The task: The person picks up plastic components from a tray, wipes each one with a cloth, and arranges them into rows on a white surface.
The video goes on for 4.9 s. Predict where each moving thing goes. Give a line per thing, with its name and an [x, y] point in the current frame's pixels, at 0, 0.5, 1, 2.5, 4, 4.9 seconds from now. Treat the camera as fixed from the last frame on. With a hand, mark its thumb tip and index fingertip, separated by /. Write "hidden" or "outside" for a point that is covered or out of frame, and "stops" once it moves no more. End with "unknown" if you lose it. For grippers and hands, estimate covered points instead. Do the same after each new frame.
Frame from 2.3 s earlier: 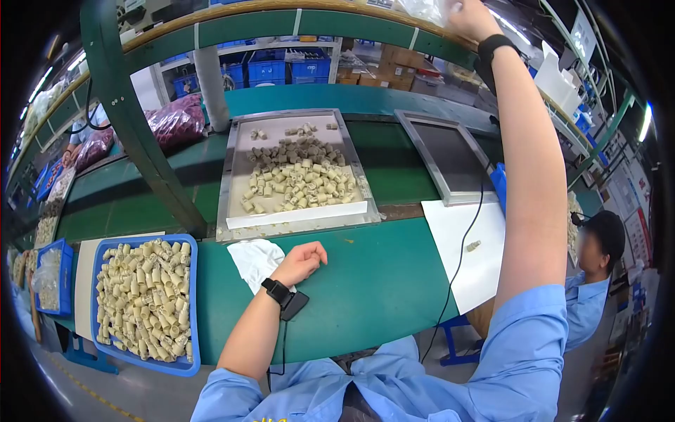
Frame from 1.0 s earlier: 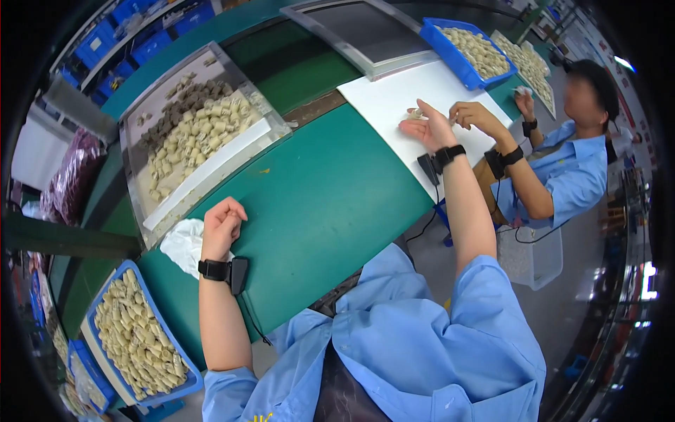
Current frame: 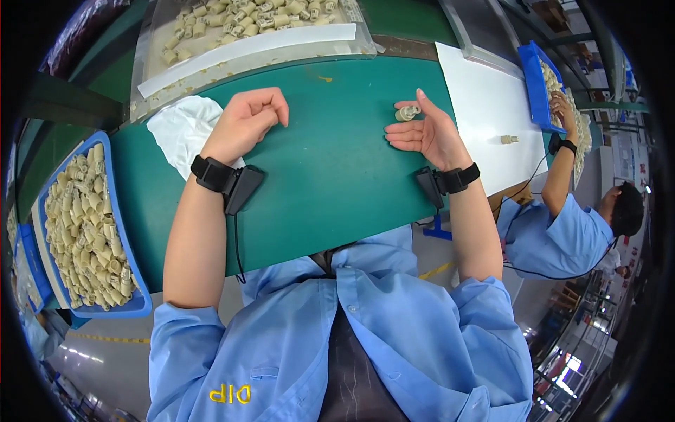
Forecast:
cream plastic cylindrical component: [407, 112] [407, 113] [404, 111] [476, 156] [391, 124] [389, 125]
left hand: [274, 116]/[281, 123] [275, 114]/[280, 121] [271, 116]/[276, 122] [270, 110]/[272, 117] [264, 112]/[266, 118] [265, 114]/[267, 120]
right hand: [420, 94]/[398, 109] [414, 96]/[400, 107] [414, 93]/[399, 105] [509, 136]/[449, 142] [387, 116]/[377, 125] [383, 114]/[379, 125]

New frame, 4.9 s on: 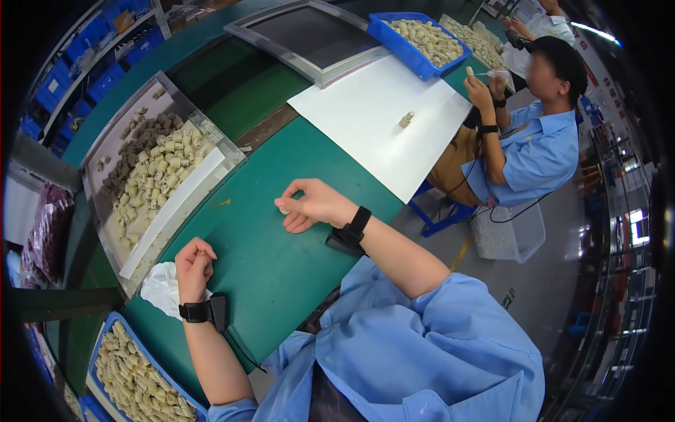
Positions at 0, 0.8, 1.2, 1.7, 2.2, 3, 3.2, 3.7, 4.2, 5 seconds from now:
cream plastic cylindrical component: [285, 208] [287, 207] [285, 207] [261, 236] [251, 247] [273, 228] [273, 223] [280, 233] [282, 219] hidden
right hand: [278, 202]/[287, 207] [280, 198]/[288, 206] [282, 194]/[283, 206] [273, 201]/[244, 229] [254, 227]/[240, 234] [272, 211]/[272, 224] [278, 207]/[261, 227] [298, 192]/[238, 220] [281, 205]/[278, 216] [219, 149]/[200, 171]

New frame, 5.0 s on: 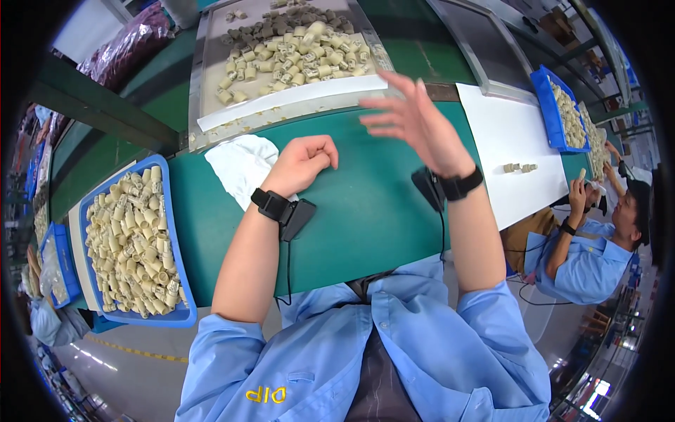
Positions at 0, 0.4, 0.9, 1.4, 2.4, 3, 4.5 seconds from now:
white wiping cloth: [242, 165] [242, 165] [254, 173] [365, 253] [371, 235] [383, 241] [381, 233]
left hand: [327, 160]/[334, 164] [327, 159]/[332, 164] [260, 186]/[261, 180] [352, 227]/[345, 234] [369, 244]/[364, 242] [354, 243]/[355, 234] [365, 234]/[371, 239]
right hand: [427, 79]/[379, 80] [427, 170]/[403, 177] [433, 168]/[416, 171] [382, 254]/[373, 229] [416, 217]/[407, 209] [416, 235]/[410, 226] [410, 220]/[390, 213]

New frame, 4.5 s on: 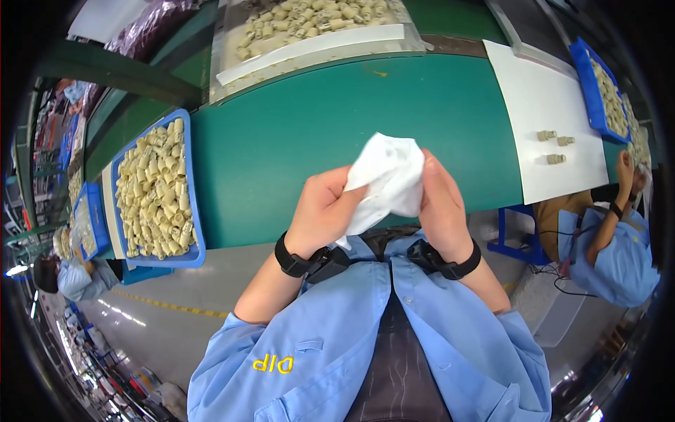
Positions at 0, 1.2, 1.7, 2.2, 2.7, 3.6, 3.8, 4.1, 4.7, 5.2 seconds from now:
white wiping cloth: [384, 181] [376, 183] [375, 208] [350, 222] [399, 209] [391, 152] [396, 125] [427, 101] [440, 115] [410, 121]
left hand: [366, 181]/[375, 189] [303, 196]/[312, 165] [352, 212]/[340, 175] [366, 233]/[354, 211] [422, 224]/[421, 208] [412, 158]/[412, 141] [412, 133]/[412, 126] [438, 117]/[440, 114] [445, 124]/[450, 127] [407, 134]/[403, 128]
right hand: [416, 170]/[396, 162] [425, 154]/[400, 159] [429, 172]/[408, 164] [363, 186]/[364, 189] [407, 227]/[396, 179] [397, 220]/[399, 227] [428, 185]/[432, 198] [462, 151]/[461, 168] [503, 159]/[499, 179] [493, 146]/[491, 167]

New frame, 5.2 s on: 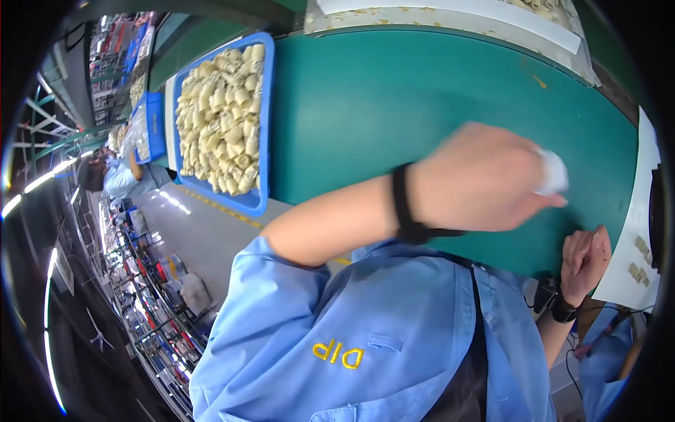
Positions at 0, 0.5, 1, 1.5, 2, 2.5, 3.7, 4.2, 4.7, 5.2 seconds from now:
white wiping cloth: [551, 173] [214, 137] [260, 198] [396, 281] [403, 285] [408, 281] [384, 220] [164, 157] [496, 187] [530, 139]
cream plastic cylindrical component: hidden hidden [304, 193] [446, 307] [457, 310] [461, 303] [441, 245] hidden hidden hidden
left hand: [540, 188]/[539, 174] [241, 134]/[222, 130] [302, 201]/[285, 179] [445, 307]/[446, 286] [456, 311]/[457, 290] [460, 305]/[457, 276] [423, 248]/[415, 222] [182, 137]/[181, 140] [492, 208]/[507, 195] [536, 161]/[533, 157]
right hand: [600, 235]/[586, 251] [597, 227]/[585, 244] [562, 263]/[560, 255] [460, 323]/[480, 301] [472, 326]/[494, 304] [473, 318]/[491, 300] [504, 273]/[514, 246] [560, 244]/[565, 220] [555, 228]/[552, 215] [554, 223]/[549, 213]

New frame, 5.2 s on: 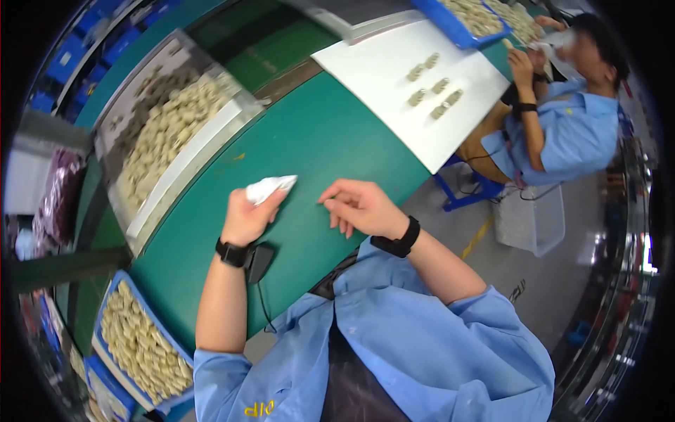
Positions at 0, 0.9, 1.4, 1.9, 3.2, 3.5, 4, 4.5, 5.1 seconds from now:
cream plastic cylindrical component: [439, 111] [439, 111] [441, 112] [403, 134] [327, 125] stops
cream plastic cylindrical component: [417, 97] [417, 97] [417, 97] [417, 97] [373, 114] [372, 115] [373, 114] [371, 116] [349, 110]
right hand: [332, 202]/[326, 201] [449, 96]/[444, 110] [445, 99]/[442, 111] [415, 112]/[410, 122] [378, 95]/[373, 110] [369, 97]/[368, 115] [368, 101]/[369, 113] [366, 98]/[367, 112] [407, 64]/[412, 76]

